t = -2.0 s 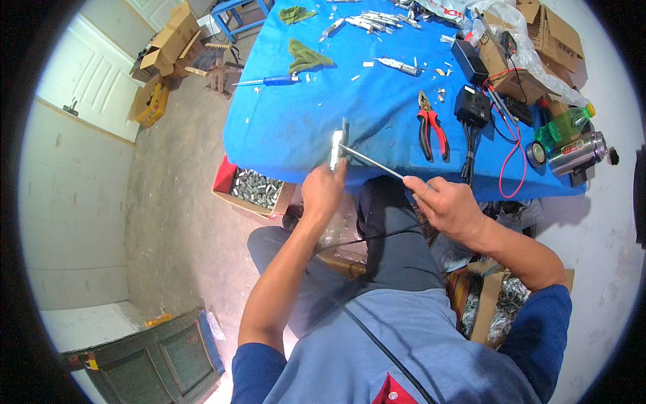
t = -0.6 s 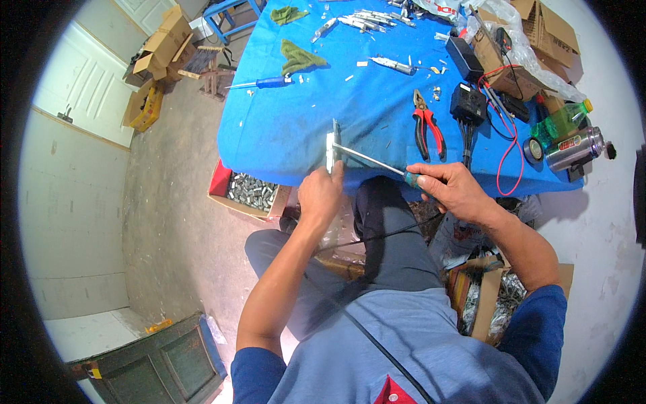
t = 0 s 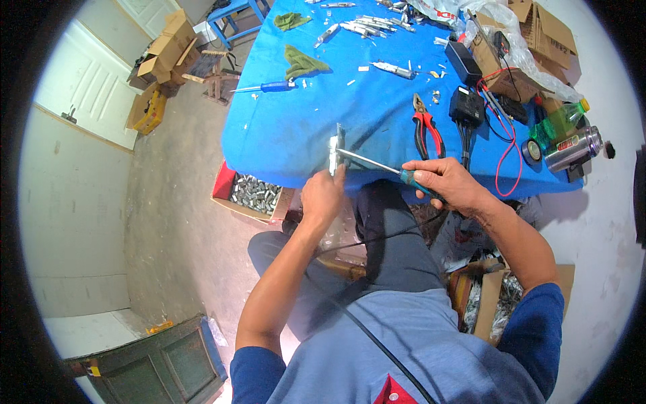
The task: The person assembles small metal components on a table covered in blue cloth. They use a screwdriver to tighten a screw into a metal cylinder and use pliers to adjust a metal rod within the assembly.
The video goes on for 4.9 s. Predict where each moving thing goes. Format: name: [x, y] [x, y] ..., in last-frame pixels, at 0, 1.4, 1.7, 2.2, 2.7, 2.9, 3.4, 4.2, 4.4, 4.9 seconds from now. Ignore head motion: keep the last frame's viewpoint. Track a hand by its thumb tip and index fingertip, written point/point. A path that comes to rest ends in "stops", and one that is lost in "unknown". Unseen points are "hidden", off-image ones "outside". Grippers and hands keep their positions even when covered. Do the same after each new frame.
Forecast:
teal-handled screwdriver: [402, 174] [404, 174] [408, 120] [363, 106] stops
metal cylinder with prongs: [333, 167] [332, 166] [329, 174] [335, 206] [363, 232] [363, 238] [376, 257] [371, 258] [374, 269] [382, 274]
thin metal strip: [340, 138] [338, 138] [333, 145] [345, 175] hidden hidden hidden [399, 243] [397, 250] [407, 239]
white and silver tapered component: [334, 146] [334, 146] [331, 155] [339, 183] [374, 261] [387, 269] [383, 280] [384, 279] [395, 285] [401, 277]
left hand: [343, 165]/[331, 184] [341, 164]/[332, 185] [334, 174]/[332, 197] [345, 207]/[342, 221] [361, 239]/[368, 248] [370, 246]/[370, 254] [364, 250]/[376, 268] [364, 253]/[373, 261] [373, 261]/[379, 268] [384, 267]/[386, 275]
right hand: [415, 176]/[404, 172] [422, 181]/[414, 170] [414, 142]/[413, 118] [344, 153]/[350, 159] [358, 218]/[362, 224] [363, 233]/[365, 237] [378, 237]/[381, 247] [387, 269]/[383, 264] [394, 278]/[391, 263] [409, 266]/[405, 251]

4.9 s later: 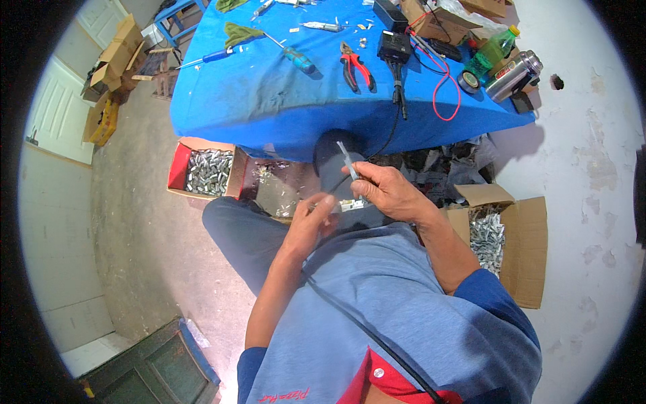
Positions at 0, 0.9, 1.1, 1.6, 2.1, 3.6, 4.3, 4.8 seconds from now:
metal cylinder with prongs: [331, 207] [329, 214] [332, 215] [333, 213] [338, 209] [345, 220] [334, 215] [337, 208]
thin metal strip: [347, 162] [341, 185] [344, 187] [353, 191] [362, 194] hidden [353, 206] [368, 190]
white and silver tapered component: [351, 205] [356, 210] [349, 210] [356, 190] [349, 191] [352, 204] [342, 202] [346, 189]
left hand: [330, 196]/[336, 209] [344, 209]/[347, 216] [350, 214]/[353, 216] [345, 204]/[340, 198] [347, 214]/[339, 210] [356, 222]/[351, 229] [342, 218]/[339, 218] [346, 212]/[342, 214]
right hand: [355, 188]/[349, 177] [359, 201]/[348, 184] [361, 207]/[348, 190] [361, 192]/[363, 212] [357, 206]/[360, 207] [363, 216]/[376, 210] [358, 212]/[372, 213] [366, 208]/[360, 188]

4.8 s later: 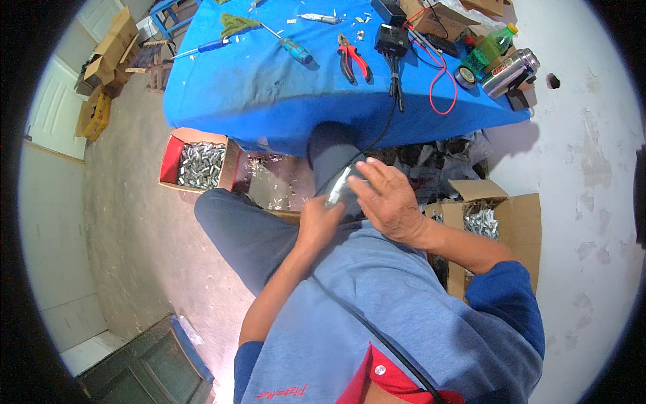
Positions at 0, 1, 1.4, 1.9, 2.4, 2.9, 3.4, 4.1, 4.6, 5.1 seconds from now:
metal cylinder with prongs: [332, 200] [345, 208] [351, 218] [356, 214] [350, 208] [356, 202] [351, 185] [353, 173] [359, 192] [370, 200]
thin metal strip: [364, 182] [390, 154] [398, 160] [393, 150] [410, 160] [413, 150] [430, 167] [411, 196] [397, 216] [425, 215]
white and silver tapered component: [341, 181] hidden hidden [363, 210] [361, 205] [364, 198] [364, 183] [366, 177] [378, 197] [388, 206]
left hand: [342, 204]/[337, 207] [357, 212]/[344, 217] [363, 224]/[352, 220] [363, 221]/[350, 221] [354, 209]/[343, 209] [361, 205]/[349, 207] [353, 187]/[347, 187] [353, 175]/[346, 172] [367, 183]/[358, 189] [377, 190]/[364, 199]
right hand: [363, 199]/[357, 179] [363, 198]/[366, 193] [375, 213]/[380, 209] [374, 210]/[383, 199] [368, 212]/[380, 197] [375, 201]/[386, 189] [371, 193]/[386, 186] [363, 184]/[372, 185] [395, 199]/[388, 217] [456, 204]/[457, 195]

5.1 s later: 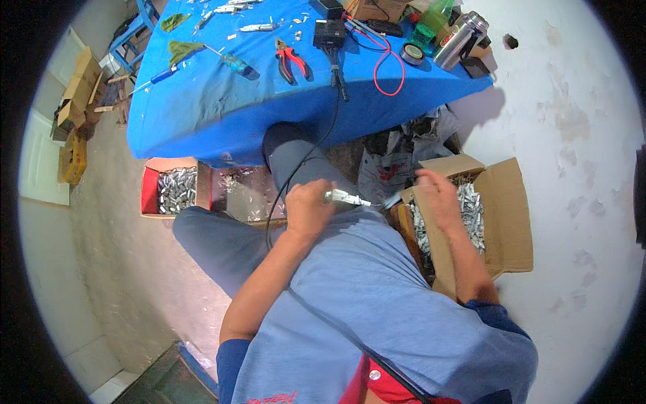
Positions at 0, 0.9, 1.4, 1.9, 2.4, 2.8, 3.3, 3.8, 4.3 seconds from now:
metal cylinder with prongs: [329, 196] [318, 201] [302, 203] [306, 207] [327, 214] [312, 217] [320, 217] [309, 214] [306, 216]
white and silver tapered component: [348, 198] [331, 193] [315, 193] [319, 196] [341, 200] [460, 176] hidden hidden hidden
left hand: [334, 185]/[322, 196] [325, 199]/[320, 204] [307, 201]/[305, 205] [321, 204]/[315, 217] [345, 219]/[329, 236] [332, 217]/[320, 241] [339, 218]/[329, 232] [327, 212]/[321, 228] [324, 215]/[322, 223]
right hand: [421, 183]/[423, 175] [326, 206]/[340, 197] [309, 201]/[314, 197] [318, 201]/[310, 186] [348, 208]/[346, 189] [457, 178]/[464, 171] [327, 203]/[323, 205] [311, 194]/[313, 205] [310, 197]/[316, 209]

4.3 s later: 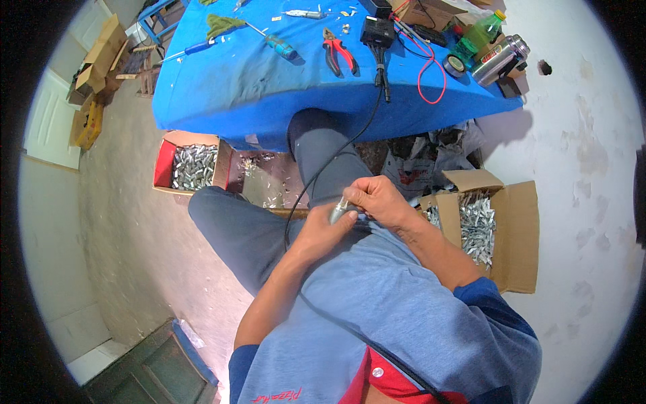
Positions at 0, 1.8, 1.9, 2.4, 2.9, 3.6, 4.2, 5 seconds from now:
red and black pliers: [336, 48] [391, 121] [387, 158] [367, 216] [367, 217] [371, 218] [371, 193] [341, 178]
metal cylinder with prongs: [338, 211] [307, 199] [309, 199] [307, 198] [313, 201] [320, 204] [320, 200] [337, 214]
left hand: [357, 212]/[352, 219] [325, 194]/[321, 206] [326, 195]/[323, 206] [325, 193]/[322, 204] [327, 202]/[326, 202] [331, 208]/[332, 204] [338, 198]/[335, 205] [356, 216]/[352, 220]
right hand: [344, 192]/[348, 205] [425, 122]/[376, 115] [429, 165]/[370, 159] [393, 242]/[355, 227] [396, 235]/[365, 235] [395, 238]/[376, 241] [382, 221]/[370, 214] [341, 202]/[335, 191]

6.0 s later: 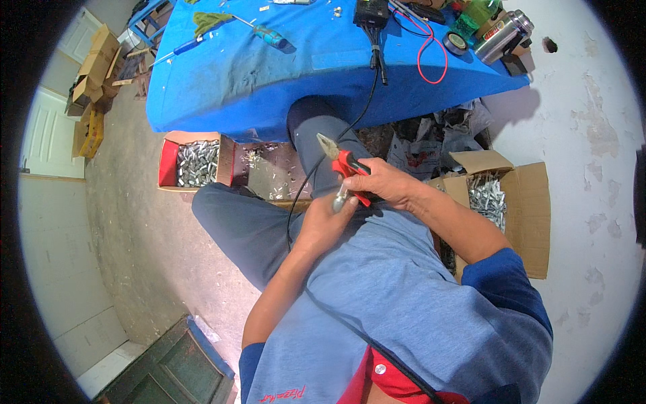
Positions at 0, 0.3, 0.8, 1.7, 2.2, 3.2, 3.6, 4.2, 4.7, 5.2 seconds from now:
red and black pliers: [347, 168] [360, 162] [392, 209] [386, 211] stops
left hand: [356, 199]/[348, 212] [353, 197]/[344, 209] [350, 201]/[345, 204] [348, 204]/[353, 198] [347, 204]/[349, 198] [344, 203]/[340, 197] stops
right hand: [345, 182]/[340, 181] [360, 177]/[352, 177] [409, 227]/[394, 226] [401, 224]/[384, 228] [400, 225]/[384, 228] [397, 232]/[391, 238] [398, 232]/[392, 239] [397, 227]/[383, 231] [399, 226]/[392, 234] [397, 226]/[388, 232]

